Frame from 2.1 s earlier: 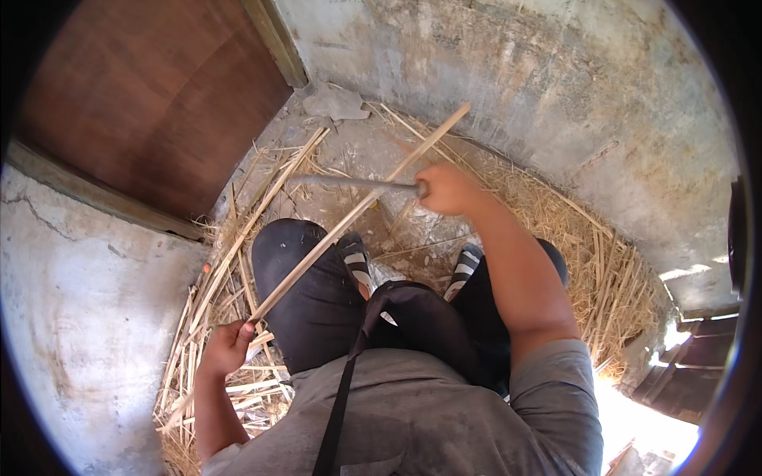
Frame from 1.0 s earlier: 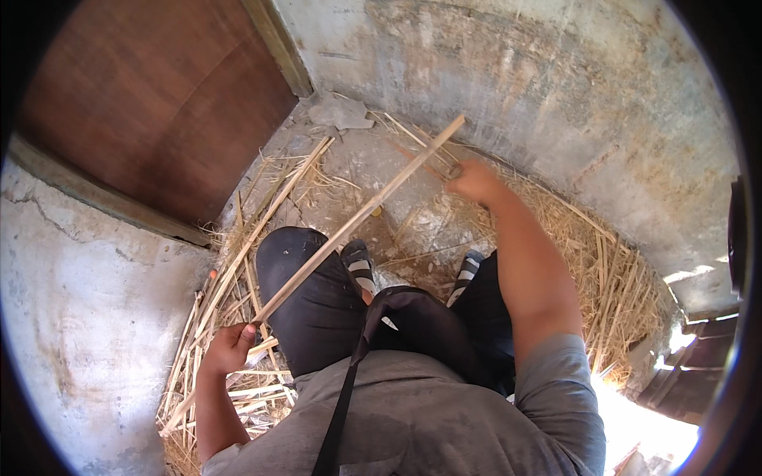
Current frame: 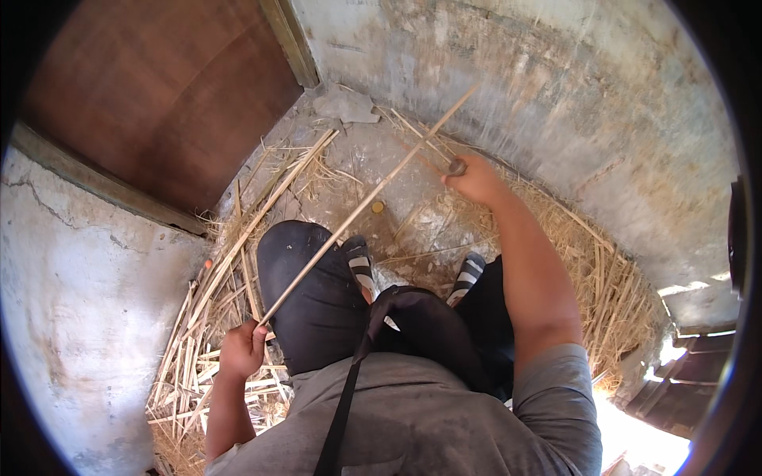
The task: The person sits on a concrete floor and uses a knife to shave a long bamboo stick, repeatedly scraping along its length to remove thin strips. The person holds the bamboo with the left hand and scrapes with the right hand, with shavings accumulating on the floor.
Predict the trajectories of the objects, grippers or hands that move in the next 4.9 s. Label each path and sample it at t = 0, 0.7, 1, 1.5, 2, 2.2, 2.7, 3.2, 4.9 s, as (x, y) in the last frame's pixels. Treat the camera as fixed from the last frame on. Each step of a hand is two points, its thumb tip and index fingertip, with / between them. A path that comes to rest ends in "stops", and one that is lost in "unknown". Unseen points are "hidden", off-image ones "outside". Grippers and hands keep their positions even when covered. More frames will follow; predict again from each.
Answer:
long steel knife: (438, 150) (382, 194) (440, 152) (440, 152) (421, 165) (400, 186) (416, 166) (429, 147) (440, 155)
left hand: (266, 326)/(258, 336) (268, 326)/(253, 336) (263, 322)/(253, 335) (264, 320)/(254, 335) (257, 319)/(253, 339) (252, 315)/(250, 337) (259, 320)/(257, 338) (257, 317)/(255, 332) (254, 314)/(250, 328)
right hand: (445, 182)/(450, 170) (420, 212)/(425, 188) (449, 181)/(454, 168) (450, 186)/(453, 174) (439, 197)/(442, 175) (432, 206)/(429, 189) (432, 199)/(432, 182) (442, 186)/(442, 176) (444, 192)/(450, 176)

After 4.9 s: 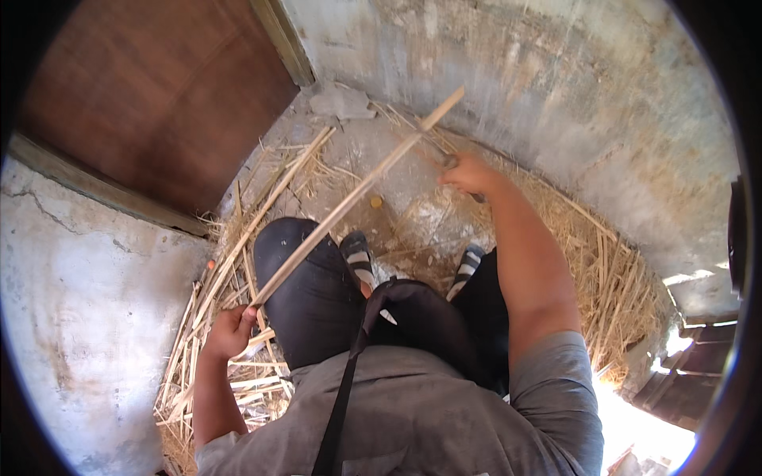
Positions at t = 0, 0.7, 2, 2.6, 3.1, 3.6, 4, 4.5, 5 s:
long steel knife: (436, 146) (370, 170) (353, 204) (419, 150) (414, 149) (404, 163) (409, 159) (372, 163) (344, 232)
left hand: (254, 310)/(252, 324) (268, 310)/(257, 318) (269, 317)/(262, 327) (273, 319)/(261, 326) stops
right hand: (441, 183)/(446, 167) (407, 200)/(414, 183) (405, 209)/(406, 191) (427, 188)/(425, 175) (429, 183)/(425, 168) (420, 194)/(422, 176) (420, 194)/(424, 176) (411, 198)/(412, 184) (402, 221)/(402, 209)

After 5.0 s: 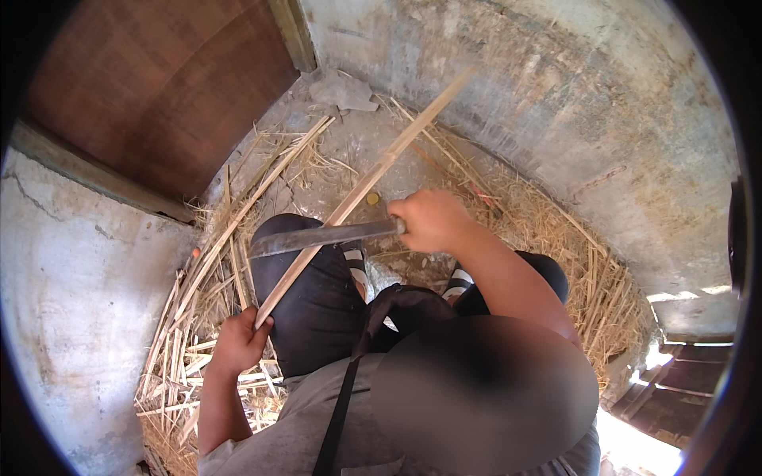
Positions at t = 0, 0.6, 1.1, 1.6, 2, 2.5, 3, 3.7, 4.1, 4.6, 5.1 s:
long steel knife: (348, 233) (437, 142) (441, 145) (439, 152) (411, 172) (443, 149) (417, 158) (358, 214) (372, 198) (375, 206) (366, 218)
right hand: (411, 227)/(410, 214) (450, 180)/(454, 166) (451, 180)/(453, 167) (448, 184)/(445, 169) (431, 201)/(427, 186) (443, 188)/(442, 173) (438, 199)/(436, 186) (414, 223)/(415, 195) stops

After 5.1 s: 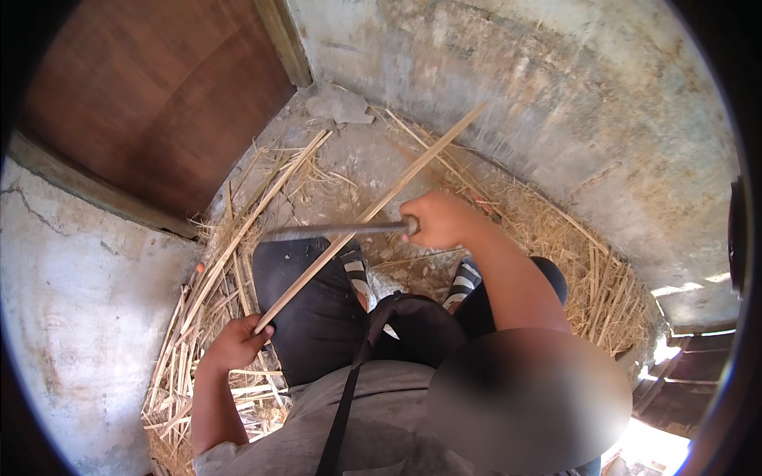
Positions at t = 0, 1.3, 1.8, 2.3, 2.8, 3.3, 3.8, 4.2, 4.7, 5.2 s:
long steel knife: (363, 228) (368, 217) (364, 214) (355, 232) (348, 246) (352, 241) (350, 249) (374, 204) (372, 210) (364, 209)
right hand: (414, 230)/(413, 209) (412, 233)/(413, 205) (415, 226)/(412, 202) (414, 225)/(408, 205) (408, 232)/(403, 214) (409, 233)/(403, 212) (409, 236)/(399, 217) (407, 224)/(407, 204) (411, 225)/(407, 205) (419, 218)/(412, 200)

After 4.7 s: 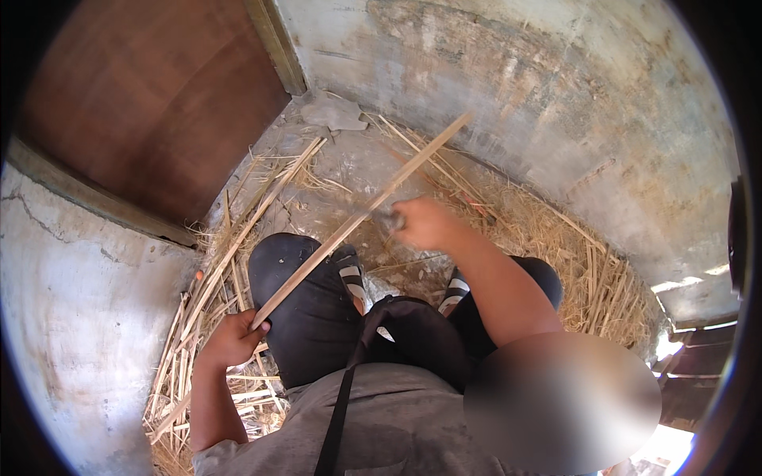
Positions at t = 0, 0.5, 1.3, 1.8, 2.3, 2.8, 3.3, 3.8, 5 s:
long bamboo strip: (324, 250) (316, 245) (326, 244) (324, 243) (318, 243) (315, 241) (323, 247) (326, 249) (317, 234)
long steel knife: (364, 215) (357, 214) (444, 157) (427, 167) (421, 159) (410, 178) (429, 168) (434, 160) (421, 154)
right hand: (403, 230)/(399, 210) (411, 222)/(404, 204) (441, 189)/(442, 179) (432, 198)/(432, 184) (423, 206)/(426, 192) (424, 211)/(420, 196) (429, 201)/(434, 190) (430, 200)/(438, 190) (419, 190)/(435, 179)

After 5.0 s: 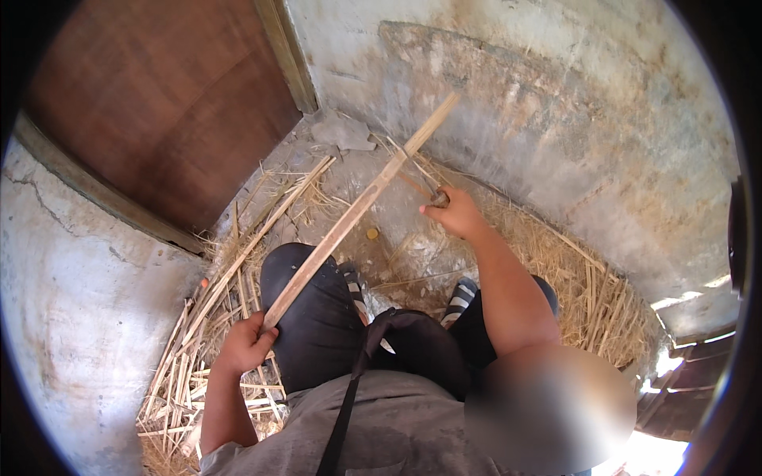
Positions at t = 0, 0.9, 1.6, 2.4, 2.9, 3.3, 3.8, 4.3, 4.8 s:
long bamboo strip: (324, 249) (317, 248) (312, 247) (339, 252) (335, 256) (335, 246) (332, 251) (328, 257) (327, 259)
long steel knife: (424, 176) (392, 194) (373, 200) (415, 189) (393, 212) (383, 218) (361, 237) (391, 221) (430, 191)
left hand: (277, 331)/(262, 334) (268, 325)/(260, 329) (261, 325)/(250, 335) (272, 329)/(259, 340) (267, 324)/(257, 332) (277, 312)/(268, 321) (266, 318)/(254, 326) (267, 333)/(258, 339) (264, 325)/(254, 332)
right hand: (422, 210)/(436, 200) (420, 226)/(423, 214) (408, 229)/(408, 215) (428, 220)/(426, 207) (413, 236)/(413, 220) (409, 246)/(412, 233) (411, 252)/(405, 236) (419, 241)/(412, 224) (437, 224)/(435, 211)

